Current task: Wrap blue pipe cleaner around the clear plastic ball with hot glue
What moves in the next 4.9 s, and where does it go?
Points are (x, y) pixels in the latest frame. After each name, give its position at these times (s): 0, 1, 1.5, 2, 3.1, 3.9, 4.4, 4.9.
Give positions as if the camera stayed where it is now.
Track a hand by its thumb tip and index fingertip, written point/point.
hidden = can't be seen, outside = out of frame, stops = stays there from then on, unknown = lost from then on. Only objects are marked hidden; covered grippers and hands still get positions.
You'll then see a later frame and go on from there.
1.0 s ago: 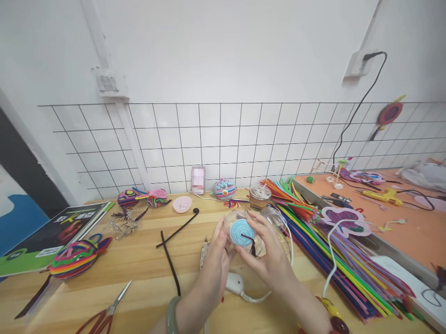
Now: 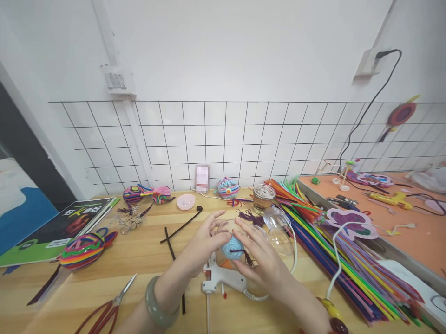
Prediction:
clear plastic ball with blue pipe cleaner coil and tassel: (234, 241) (233, 240) (232, 240) (230, 232) (237, 238) (235, 233) (206, 211) (193, 206)
white hot glue gun: (219, 276) (219, 276) (219, 276) (219, 276) (219, 276) (219, 276) (219, 276) (213, 263)
left hand: (234, 231)/(228, 212) (235, 229)/(225, 207) (234, 229)/(233, 218) (228, 220)/(223, 209) (235, 228)/(235, 216) (234, 227)/(227, 211) (199, 204)/(200, 194) (182, 199)/(185, 187)
right hand: (238, 256)/(232, 231) (237, 253)/(241, 221) (237, 254)/(236, 227) (238, 244)/(251, 210) (262, 232)/(259, 216) (254, 239)/(247, 233) (231, 264)/(225, 252) (236, 269)/(225, 258)

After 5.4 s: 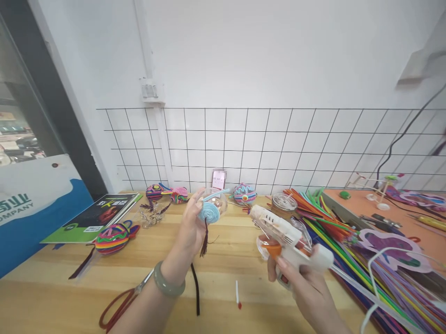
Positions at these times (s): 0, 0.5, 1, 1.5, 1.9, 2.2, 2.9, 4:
clear plastic ball with blue pipe cleaner coil and tassel: (212, 207) (219, 213) (221, 214) (222, 214) (222, 213) (222, 213) (220, 212) (215, 209)
white hot glue gun: (286, 239) (279, 251) (279, 251) (280, 251) (279, 251) (279, 252) (278, 253) (276, 255)
left hand: (204, 200)/(206, 190) (214, 207)/(218, 193) (215, 209)/(218, 193) (215, 209)/(218, 193) (215, 208)/(219, 193) (215, 208)/(219, 194) (212, 206)/(218, 194) (208, 203)/(214, 193)
right hand: (277, 257)/(273, 280) (271, 275)/(263, 275) (270, 274)/(265, 283) (269, 275)/(262, 277) (270, 277)/(265, 286) (270, 276)/(263, 283) (270, 275)/(265, 286) (269, 277)/(258, 271)

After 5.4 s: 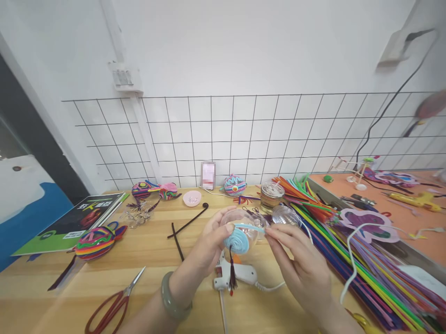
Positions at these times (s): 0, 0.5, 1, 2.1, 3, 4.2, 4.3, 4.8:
left hand: (235, 226)/(239, 208) (234, 222)/(235, 208) (235, 222)/(236, 208) (236, 223)/(231, 210) (237, 222)/(236, 220) (251, 230)/(234, 215) stops
right hand: (273, 240)/(264, 232) (266, 251)/(253, 238) (266, 252)/(254, 239) (264, 244)/(255, 228) (262, 239)/(252, 225) (260, 244)/(250, 225) (261, 243)/(250, 227) (259, 240)/(251, 233)

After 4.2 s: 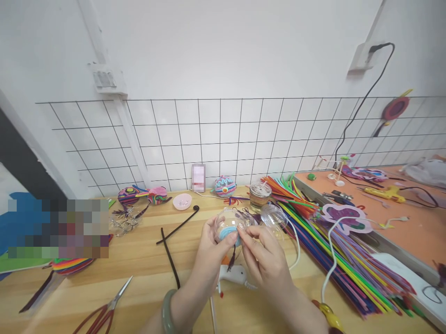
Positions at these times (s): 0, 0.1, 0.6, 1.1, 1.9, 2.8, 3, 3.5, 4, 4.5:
clear plastic ball with blue pipe cleaner coil and tassel: (229, 228) (229, 229) (230, 229) (229, 232) (226, 235) (226, 234) (225, 234) (196, 213) (188, 209) (184, 207)
white hot glue gun: (233, 274) (233, 274) (233, 274) (233, 274) (233, 274) (233, 274) (233, 274) (233, 274) (215, 263) (218, 257)
left hand: (237, 231)/(222, 217) (237, 230)/(223, 217) (236, 230)/(221, 218) (237, 229)/(222, 215) (232, 229)/(222, 218) (226, 226)/(220, 215) (225, 225)/(220, 215) (192, 203)/(193, 198) (184, 199)/(184, 194) (179, 197)/(181, 193)
right hand: (247, 244)/(236, 226) (247, 243)/(236, 228) (246, 240)/(238, 233) (243, 239)/(236, 236) (239, 240)/(234, 237) (239, 242)/(233, 234) (240, 241)/(235, 231) (231, 255)/(225, 249) (235, 278)/(221, 252) (233, 266)/(227, 256)

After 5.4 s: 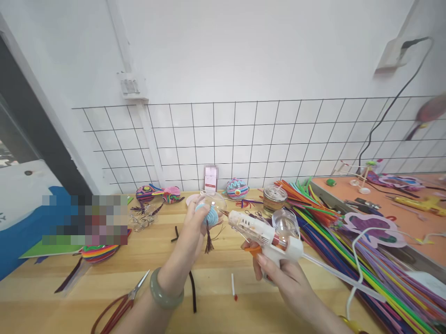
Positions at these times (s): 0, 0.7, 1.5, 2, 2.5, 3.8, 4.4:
clear plastic ball with blue pipe cleaner coil and tassel: (212, 211) (213, 211) (214, 212) (214, 211) (214, 212) (202, 207) (212, 213)
white hot glue gun: (268, 238) (266, 238) (267, 237) (267, 238) (267, 238) (275, 230) (266, 239)
left hand: (210, 202)/(207, 196) (214, 205)/(210, 197) (216, 205)/(210, 198) (215, 205)/(210, 197) (215, 205)/(211, 197) (201, 199)/(198, 196) (213, 205)/(209, 198)
right hand: (258, 254)/(259, 281) (256, 253)/(247, 260) (258, 252)/(250, 260) (257, 252)/(250, 258) (257, 252)/(251, 260) (265, 241)/(252, 238) (257, 254)/(245, 256)

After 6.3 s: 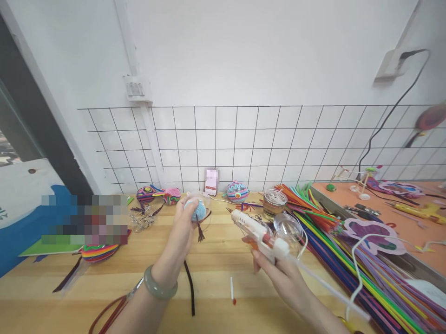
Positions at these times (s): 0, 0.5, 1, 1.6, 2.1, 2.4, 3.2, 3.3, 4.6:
clear plastic ball with blue pipe cleaner coil and tassel: (198, 207) (207, 211) (237, 236) (244, 239) stops
white hot glue gun: (261, 238) (223, 272) (247, 284) stops
left hand: (198, 199)/(194, 195) (205, 202)/(203, 197) (238, 225)/(232, 215) (246, 233)/(239, 220) (246, 232)/(238, 220) (246, 232)/(239, 220) (237, 222)/(239, 221) stops
right hand: (254, 250)/(249, 256) (240, 285)/(227, 274) (249, 259)/(252, 238) (252, 255)/(251, 241) (253, 254)/(251, 243) stops

